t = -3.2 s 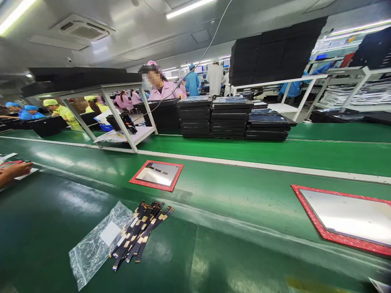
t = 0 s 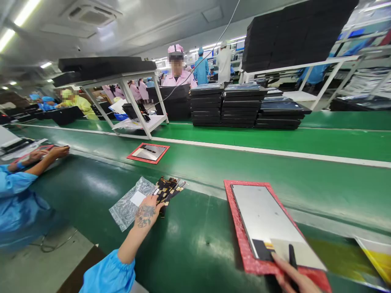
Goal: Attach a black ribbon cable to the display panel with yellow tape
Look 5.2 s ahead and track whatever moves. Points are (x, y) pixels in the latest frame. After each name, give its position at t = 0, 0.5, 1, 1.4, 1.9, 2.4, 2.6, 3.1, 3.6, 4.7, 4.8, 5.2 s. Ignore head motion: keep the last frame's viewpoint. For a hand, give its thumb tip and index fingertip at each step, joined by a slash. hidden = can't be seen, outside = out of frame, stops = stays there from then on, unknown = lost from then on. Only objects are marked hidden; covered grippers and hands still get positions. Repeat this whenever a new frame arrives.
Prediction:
display panel on red bubble wrap: (269, 225) (262, 239) (254, 254) (255, 250) stops
black ribbon cable: hidden hidden (177, 211) (253, 237) (256, 245) (248, 249) (248, 250) (249, 251) (249, 253) (251, 247) stops
black tweezers: (293, 260) (296, 283) outside (262, 260) (260, 262) (252, 267) (251, 268) (251, 269) (250, 271) (284, 256) (324, 254) (341, 248)
left hand: (161, 202)/(162, 200) (156, 207)/(152, 206) (181, 211)/(174, 217) (258, 250)/(247, 255) outside outside outside outside outside outside/(254, 291) outside/(253, 292) (266, 285)/(274, 266)

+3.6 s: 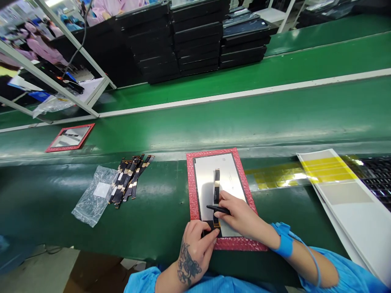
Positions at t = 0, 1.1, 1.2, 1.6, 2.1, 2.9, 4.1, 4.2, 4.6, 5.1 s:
black tweezers: (219, 209) (241, 192) (271, 180) (285, 169) (282, 168) (282, 168) (273, 228) (262, 228) (245, 225) (244, 224)
small piece of yellow tape: hidden hidden hidden hidden hidden (254, 173) (240, 227) (229, 228) (217, 225) (217, 225)
left hand: (210, 235)/(220, 230) (213, 239)/(220, 225) (213, 238)/(220, 225) (228, 218)/(234, 202) (257, 199)/(256, 179) (259, 201)/(258, 179) (218, 207)/(225, 196) (208, 220)/(215, 208) (212, 232)/(213, 212) (211, 232)/(213, 212)
right hand: (217, 213)/(221, 217) (233, 192)/(231, 195) (259, 176)/(252, 184) (268, 168)/(261, 167) (270, 167)/(269, 165) (267, 166)/(268, 167) (263, 226)/(269, 220) (249, 227)/(256, 221) (234, 223)/(243, 220) (232, 223)/(241, 220)

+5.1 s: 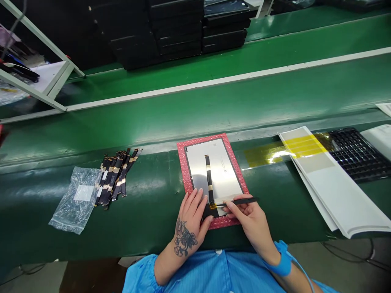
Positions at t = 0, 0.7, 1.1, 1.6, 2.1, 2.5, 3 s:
black tweezers: (238, 202) (240, 202) (240, 202) (248, 204) (250, 205) stops
left hand: (208, 215)/(208, 196) (206, 215)/(208, 197) (206, 218)/(214, 208) (208, 219)/(214, 208) (207, 220)/(211, 204) (221, 231)/(218, 206) (226, 229)/(218, 203)
right hand: (228, 202)/(234, 199) (228, 203)/(234, 200) (228, 202)/(233, 201) (235, 202)/(240, 200) (236, 204)/(240, 202) (237, 206)/(239, 203) (237, 207)/(238, 203)

